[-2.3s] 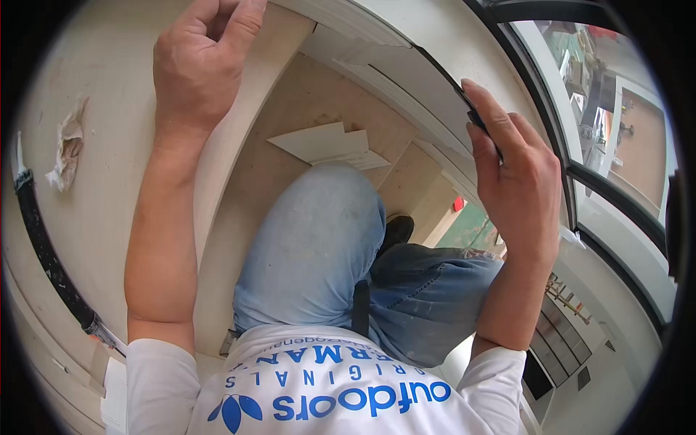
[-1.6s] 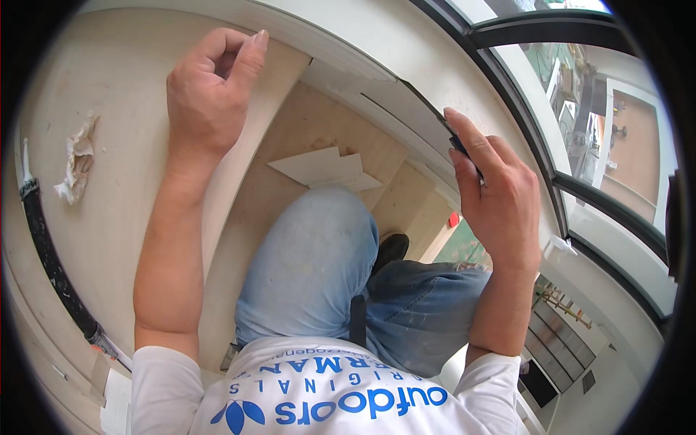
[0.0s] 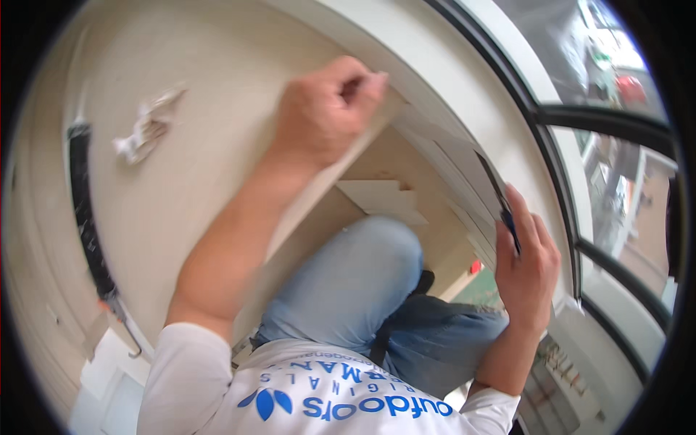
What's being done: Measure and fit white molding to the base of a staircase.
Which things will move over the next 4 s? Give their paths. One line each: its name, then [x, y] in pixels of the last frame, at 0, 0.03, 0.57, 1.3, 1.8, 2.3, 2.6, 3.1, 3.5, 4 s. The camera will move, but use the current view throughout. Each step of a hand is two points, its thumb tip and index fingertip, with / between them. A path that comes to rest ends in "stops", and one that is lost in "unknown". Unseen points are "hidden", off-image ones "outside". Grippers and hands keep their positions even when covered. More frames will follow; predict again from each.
blue utility knife: [507, 215] [508, 219] [415, 196] [275, 142] stops
short white angled molding offcuts: [378, 199] [378, 199] [378, 199] [378, 199] [352, 184] [356, 239] [440, 294] [430, 289] [420, 295] [430, 303]
crumpled white rag: [149, 128] [149, 128] [149, 128] [149, 128] [149, 128] [149, 128] [149, 128] [60, 183] [89, 211] [76, 206]
long white fluted molding strip: hidden hidden hidden hidden hidden hidden hidden hidden [66, 282] [50, 267]
left hand: [376, 75]/[359, 93] [382, 76]/[365, 93] [328, 31]/[332, 79] [201, 37]/[236, 59] [223, 38]/[244, 63] [279, 38]/[287, 64] [177, 97]/[173, 109] [72, 198]/[74, 196] [90, 219]/[83, 217] [84, 218]/[78, 219]
right hand: [503, 223]/[508, 185] [504, 227]/[512, 188] [414, 207]/[427, 159] [372, 173]/[374, 143] [362, 207]/[376, 175] [362, 249]/[378, 215] [410, 292]/[459, 263] [422, 298]/[435, 249] [433, 284]/[432, 255] [443, 298]/[442, 267]

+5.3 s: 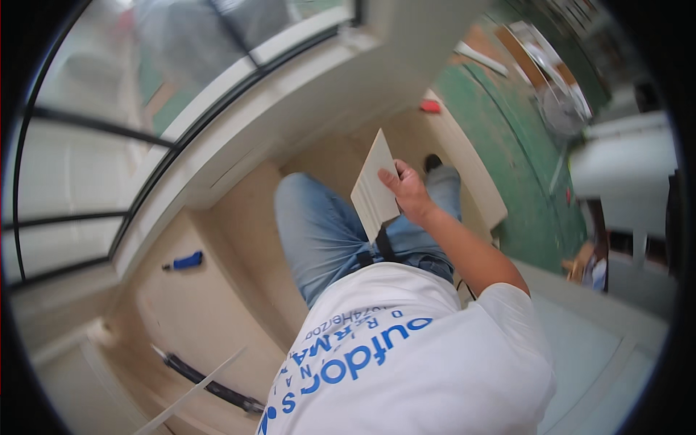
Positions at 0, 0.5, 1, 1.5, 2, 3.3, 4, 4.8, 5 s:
short white angled molding offcuts: [375, 187] [428, 187] [428, 184] [538, 233] [540, 184] [552, 71] stops
crumpled white rag: hidden hidden hidden [546, 14] [505, 36] outside [558, 48] hidden hidden
long white fluted molding strip: hidden hidden [546, 28] [547, 12] [505, 33] outside [543, 39] [548, 55] [548, 55]
right hand: [382, 172]/[377, 171] [469, 166]/[463, 168] [474, 153]/[466, 155] [582, 211]/[576, 211] [572, 160]/[566, 160] [566, 125]/[565, 126] [578, 105]/[573, 110] [568, 106]/[563, 107] [562, 109]/[560, 113]

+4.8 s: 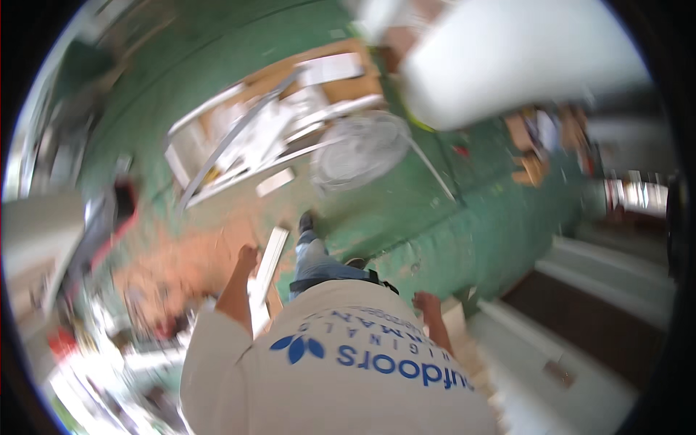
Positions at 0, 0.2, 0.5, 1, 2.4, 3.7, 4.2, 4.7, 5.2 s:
left hand: [258, 254]/[256, 248] [263, 231]/[261, 225] [301, 237]/[303, 234] [365, 208]/[364, 204] [504, 246]/[502, 243] [452, 315]/[455, 312] [373, 353]/[379, 350] [388, 308]/[398, 301] [409, 258]/[413, 248]
right hand: [418, 291]/[413, 293] [414, 291]/[415, 290] [411, 321]/[405, 326] [362, 348]/[359, 343] [432, 328]/[426, 325] [409, 212]/[408, 209] [407, 221]/[407, 219] [315, 135]/[317, 136] [271, 233]/[269, 232]

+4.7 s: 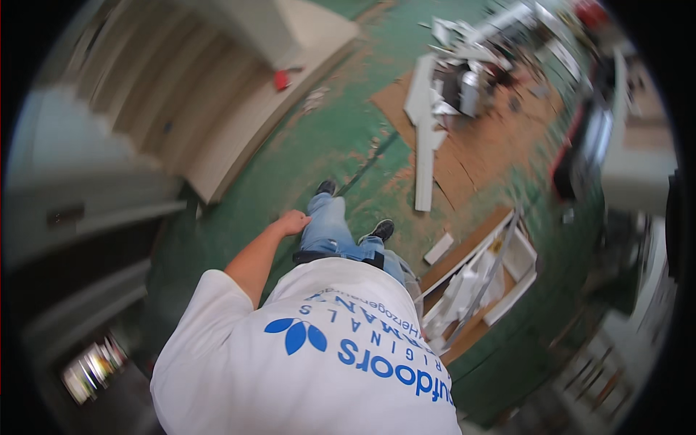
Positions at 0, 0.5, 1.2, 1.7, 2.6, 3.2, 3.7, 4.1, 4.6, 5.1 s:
long white fluted molding strip: [485, 285] [485, 285] [485, 285] [487, 262] [516, 269] [574, 195] [309, 188] [227, 200] [134, 228] [94, 182]
left hand: [310, 215]/[302, 224] [310, 267]/[308, 273] [315, 233]/[306, 243] [386, 257]/[379, 265] [403, 263]/[396, 272] [335, 267]/[337, 273] [260, 258]/[269, 241] [202, 289]/[205, 280] [174, 262]/[181, 255] [241, 286]/[243, 285]
right hand: [435, 336]/[433, 335] [456, 260]/[456, 256] [456, 309]/[455, 310] [499, 257]/[500, 259] [527, 247]/[524, 248] unknown

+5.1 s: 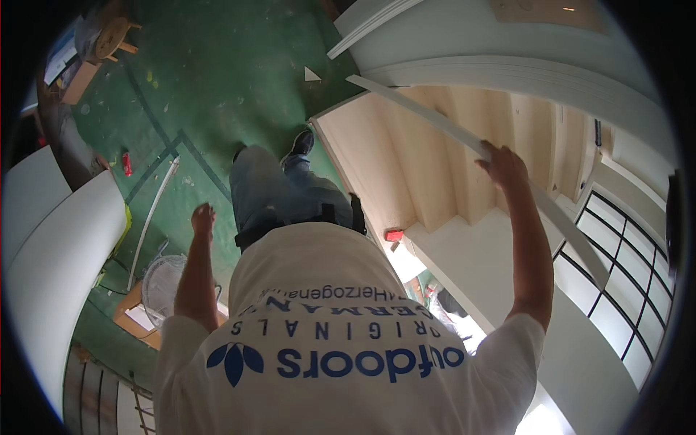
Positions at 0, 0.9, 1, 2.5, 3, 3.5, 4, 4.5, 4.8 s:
long white fluted molding strip: [495, 161] [470, 111] [468, 110] [472, 113] [473, 115] [468, 118] [473, 115] [483, 121] [483, 121]
left hand: [203, 209]/[203, 205] [232, 205]/[233, 204] [232, 205]/[232, 203] [231, 208]/[230, 207] [231, 210]/[231, 210] unknown
right hand: [475, 154]/[479, 137] [445, 103]/[447, 94] [444, 103]/[445, 95] [438, 104]/[433, 94] [436, 103]/[433, 95] [433, 106]/[431, 97] [440, 101]/[439, 89] [407, 136]/[407, 130] [388, 130]/[393, 131]

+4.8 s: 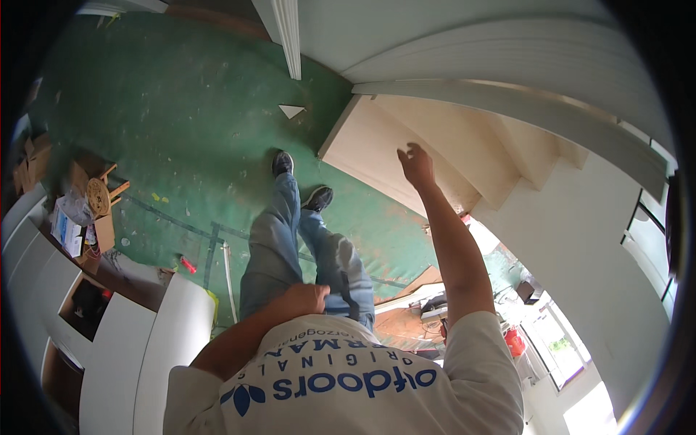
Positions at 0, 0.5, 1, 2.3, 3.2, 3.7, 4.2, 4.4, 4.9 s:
long white fluted molding strip: [520, 103] [431, 85] [466, 127] [440, 101] [446, 93] [431, 95] [430, 98] [435, 104] [423, 77]
left hand: [320, 297]/[321, 292] [307, 112]/[308, 111] [341, 90]/[344, 87] [347, 102]/[354, 88] [348, 103]/[357, 89] [345, 104]/[355, 89] [347, 99]/[356, 87] [354, 98]/[367, 86] [367, 97]/[378, 88]
right hand: [397, 154]/[407, 147] [398, 83]/[414, 85] [454, 136]/[459, 139] [406, 85]/[412, 100] [405, 79]/[411, 88] [387, 83]/[388, 93] [390, 84]/[388, 94] [389, 86]/[390, 92] [376, 83]/[381, 88]

